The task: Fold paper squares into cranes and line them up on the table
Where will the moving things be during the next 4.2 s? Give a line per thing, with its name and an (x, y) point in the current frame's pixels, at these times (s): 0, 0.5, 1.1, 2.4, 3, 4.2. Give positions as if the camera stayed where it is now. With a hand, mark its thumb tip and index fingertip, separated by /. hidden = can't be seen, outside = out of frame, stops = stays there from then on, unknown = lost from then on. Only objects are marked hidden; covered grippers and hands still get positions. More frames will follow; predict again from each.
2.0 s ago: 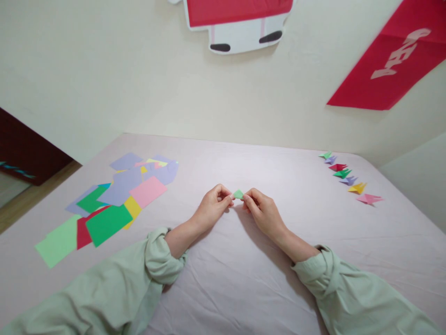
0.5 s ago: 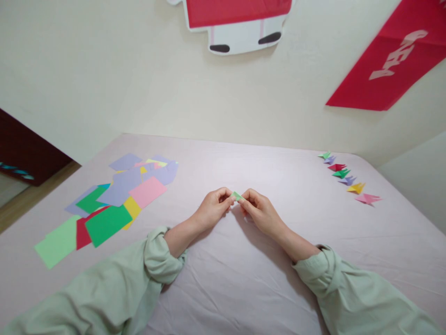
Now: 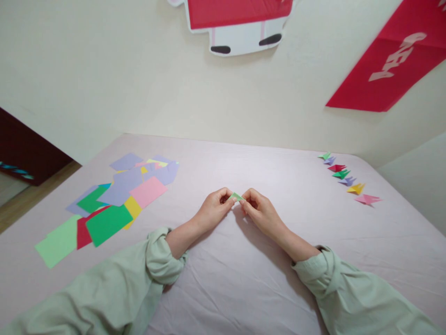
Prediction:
left hand: (237, 199)/(233, 204) (238, 200)/(233, 205) (232, 193)/(229, 196) (233, 198)/(236, 198) (235, 202)/(240, 193) (233, 195)/(229, 198)

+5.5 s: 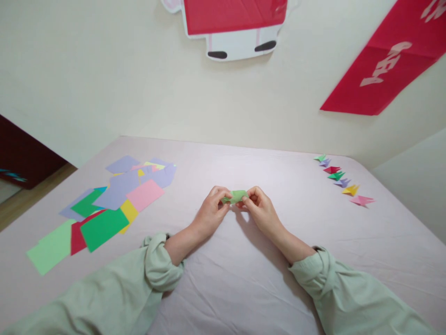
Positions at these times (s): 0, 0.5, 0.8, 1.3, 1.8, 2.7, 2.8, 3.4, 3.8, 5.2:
small light green origami paper: (236, 196) (232, 206) (238, 200) (241, 199) (231, 191) (235, 193) (235, 193) (236, 198) (236, 198) (236, 202)
left hand: (226, 204)/(234, 202) (229, 205)/(236, 206) (225, 204)/(235, 202) (229, 208)/(239, 203) (230, 198)/(229, 200) (227, 200)/(231, 200) (228, 199)/(231, 199) (234, 203)/(232, 196) (236, 204)/(234, 205) (232, 203)/(231, 203)
right hand: (241, 196)/(246, 199) (236, 205)/(235, 200) (244, 197)/(246, 200) (246, 196)/(248, 197) (246, 197)/(243, 184) (244, 202)/(243, 206) (244, 203)/(243, 206) (241, 203)/(238, 189) (239, 203)/(238, 192) (237, 205)/(239, 209)

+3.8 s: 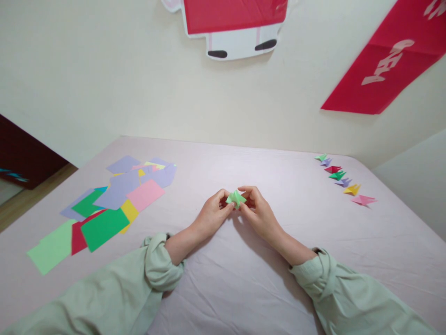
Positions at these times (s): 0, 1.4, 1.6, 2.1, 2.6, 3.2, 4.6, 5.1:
right hand: (239, 203)/(239, 192) (238, 205)/(239, 209) (238, 205)/(238, 209) (238, 205)/(238, 209) (241, 203)/(239, 206) (239, 202)/(240, 206) (241, 200)/(242, 203) (240, 205)/(238, 207)

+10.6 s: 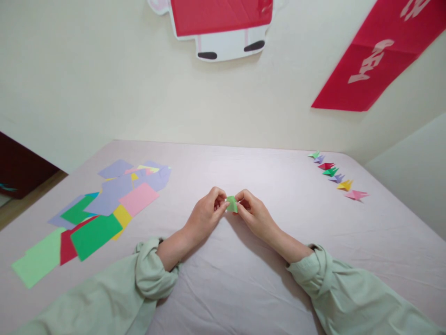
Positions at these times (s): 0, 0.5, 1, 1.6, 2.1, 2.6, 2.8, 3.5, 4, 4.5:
left hand: (228, 204)/(227, 202) (229, 205)/(228, 209) (230, 206)/(224, 213) (228, 205)/(224, 213) (232, 209)/(225, 217) (232, 206)/(222, 216) (233, 208)/(224, 217) (233, 211)/(226, 217) (235, 212)/(231, 217) (227, 202)/(228, 200)

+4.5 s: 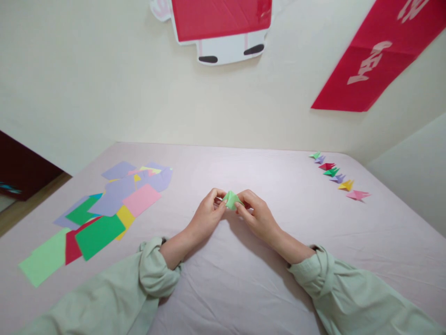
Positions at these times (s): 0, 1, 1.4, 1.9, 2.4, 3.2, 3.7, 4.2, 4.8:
small light green origami paper: (231, 200) (233, 206) (234, 208) (234, 207) (234, 208) (234, 205) (235, 204) (234, 210) (232, 205)
left hand: (228, 202)/(229, 200) (232, 206)/(233, 211) (232, 207)/(231, 212) (231, 208)/(232, 213) (231, 208)/(230, 214) (230, 208)/(230, 212) (232, 207)/(234, 210) (235, 204)/(234, 201) (231, 200)/(229, 204)

